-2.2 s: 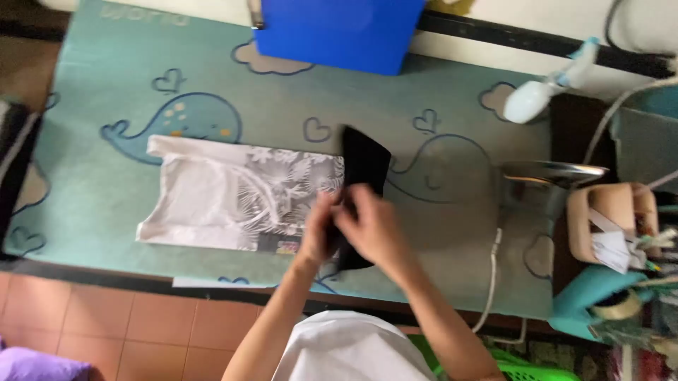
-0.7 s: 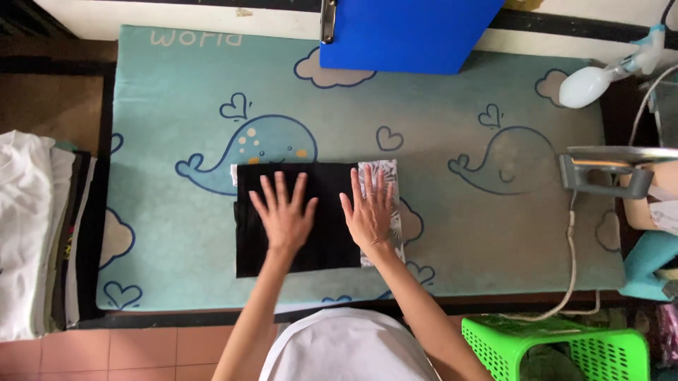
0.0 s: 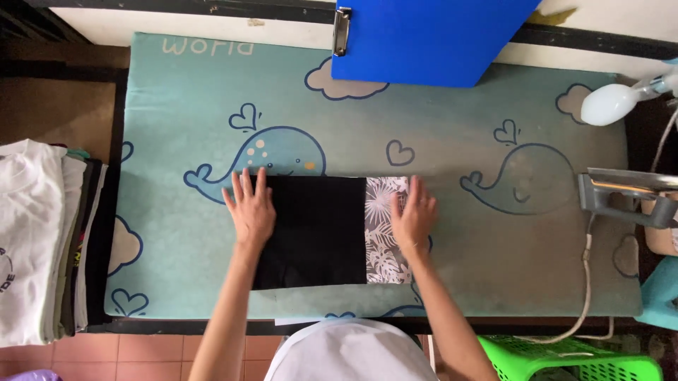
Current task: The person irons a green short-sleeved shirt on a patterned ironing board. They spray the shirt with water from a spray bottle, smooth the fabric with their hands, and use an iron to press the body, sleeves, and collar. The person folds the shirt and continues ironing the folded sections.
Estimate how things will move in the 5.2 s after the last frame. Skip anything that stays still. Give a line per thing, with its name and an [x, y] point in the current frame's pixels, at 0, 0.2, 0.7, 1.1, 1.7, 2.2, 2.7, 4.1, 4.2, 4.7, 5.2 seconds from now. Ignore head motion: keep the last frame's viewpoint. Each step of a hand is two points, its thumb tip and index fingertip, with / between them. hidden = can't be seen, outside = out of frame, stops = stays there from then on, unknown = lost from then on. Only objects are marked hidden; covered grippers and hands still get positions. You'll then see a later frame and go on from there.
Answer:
white and black leaf-print tank top: [328, 231] [327, 232] [323, 151] [316, 208] [307, 210] [317, 211] [274, 228] [58, 251] [5, 250] [8, 238] outside
left hand: [269, 189]/[263, 168] [266, 196]/[255, 180] [213, 163]/[209, 155] [224, 261]/[238, 245] [341, 210]/[331, 187] [277, 266]/[274, 263] [203, 212]/[192, 210] outside outside outside outside
right hand: [392, 195]/[412, 176] [392, 184]/[402, 181] [439, 191]/[446, 183] [399, 272]/[395, 282] [359, 188]/[365, 164] [394, 223]/[404, 224] [355, 300]/[354, 305] [118, 153]/[110, 125] [51, 151]/[40, 116] [22, 145]/[20, 120] outside

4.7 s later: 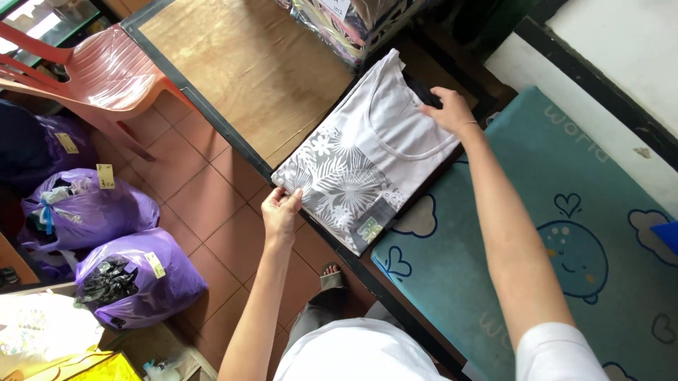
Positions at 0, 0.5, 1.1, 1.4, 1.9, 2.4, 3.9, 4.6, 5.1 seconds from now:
left hand: [301, 189]/[292, 183] [299, 195]/[263, 185] [364, 180]/[339, 144] [372, 180]/[341, 142] [348, 267]/[335, 238] [387, 375]/[383, 368] outside outside outside
right hand: [421, 107]/[430, 89] [415, 107]/[425, 83] [367, 107]/[371, 84] [367, 113]/[374, 86] [475, 326]/[491, 309] outside outside outside outside

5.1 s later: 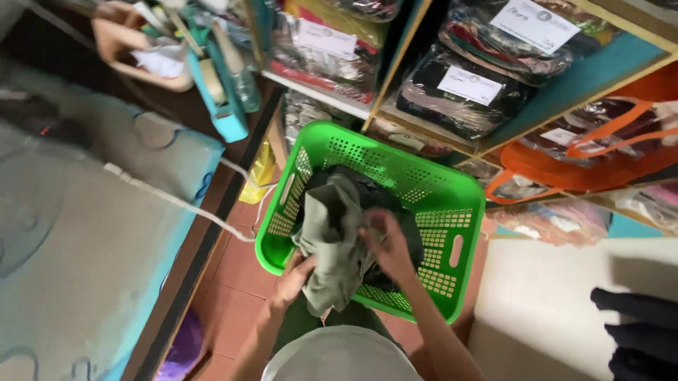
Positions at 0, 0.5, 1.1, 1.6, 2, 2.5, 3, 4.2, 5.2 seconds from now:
green polo shirt: [334, 243] [300, 332] outside outside outside outside outside outside outside
left hand: [323, 257]/[330, 244] [255, 363]/[257, 344] outside outside outside outside outside outside [27, 359]/[10, 366]
right hand: [364, 243]/[365, 213] [342, 259]/[334, 258] [184, 316]/[157, 317] outside outside outside outside outside [32, 328]/[20, 334]

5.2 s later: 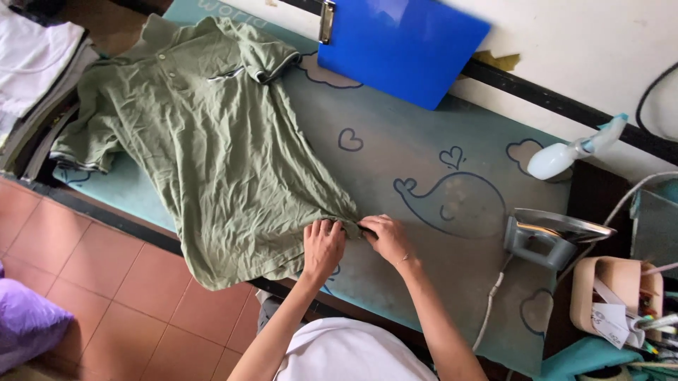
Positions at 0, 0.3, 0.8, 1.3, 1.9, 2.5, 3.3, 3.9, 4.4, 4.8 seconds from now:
green polo shirt: [217, 159] [219, 160] [218, 158] [224, 156] [242, 161] [273, 178] [309, 177] [295, 177] [296, 201] [288, 184]
left hand: [342, 234]/[339, 227] [347, 239]/[340, 222] [338, 220]/[339, 217] [303, 226]/[304, 211] [186, 317]/[177, 293] [300, 339]/[307, 336] [271, 248]/[269, 223] [157, 186]/[135, 198] [146, 248]/[133, 259] [208, 148]/[200, 129]
right hand: [363, 233]/[359, 225] [366, 220]/[362, 215] [367, 212]/[362, 203] [368, 195]/[366, 189] [409, 162]/[420, 162] [458, 136]/[455, 129] [407, 212]/[431, 192] [399, 271]/[410, 280] [407, 302]/[422, 321] [404, 247]/[434, 241]

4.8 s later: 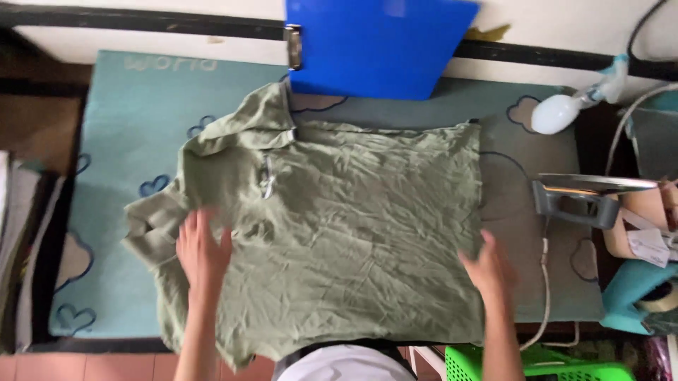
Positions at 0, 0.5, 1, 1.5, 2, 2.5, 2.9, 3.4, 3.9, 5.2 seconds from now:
green polo shirt: [323, 233] [321, 224] [334, 212] [327, 206] [313, 199] [320, 199] [306, 194] [306, 194] [306, 194] [337, 200]
white spray bottle with blue nozzle: [572, 104] [572, 104] [572, 104] [572, 104] [572, 104] [572, 104] [572, 104] [572, 104] [556, 84] [373, 277]
left hand: [227, 230]/[211, 214] [227, 124]/[221, 117] [232, 86]/[225, 90] [309, 242]/[301, 217] [326, 329]/[346, 293] [306, 342]/[332, 297] [372, 277]/[370, 253] [428, 240]/[427, 206] [426, 237]/[423, 202] [228, 321]/[195, 312]
right hand: [460, 251]/[484, 233] [466, 136]/[480, 137] [480, 86]/[496, 90] [494, 188]/[496, 204] [473, 269]/[489, 286] [492, 274]/[516, 278] [474, 236]/[490, 221] [485, 133]/[519, 129] [552, 81]/[594, 71] [341, 246]/[350, 256]

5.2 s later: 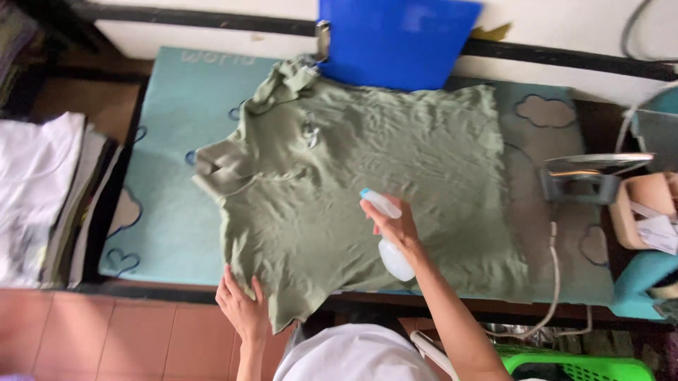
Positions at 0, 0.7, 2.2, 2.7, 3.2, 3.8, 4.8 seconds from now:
green polo shirt: [355, 190] [370, 197] [336, 178] stops
white spray bottle with blue nozzle: [390, 238] [372, 226] [535, 95] [527, 95] stops
grey clothes iron: [588, 178] [588, 178] [588, 178] [588, 178] [582, 160] [498, 244] [464, 247]
left hand: [254, 278]/[226, 266] [262, 327]/[259, 326] [446, 224]/[441, 195] [444, 227]/[440, 198] [392, 231]/[382, 207] [368, 233]/[354, 210] [398, 216]/[400, 199]
right hand: [362, 202]/[370, 214] [340, 189]/[347, 205] [553, 62]/[567, 56] [516, 187]/[531, 185] [577, 171]/[590, 181] [501, 226]/[510, 242] [464, 233]/[478, 242]

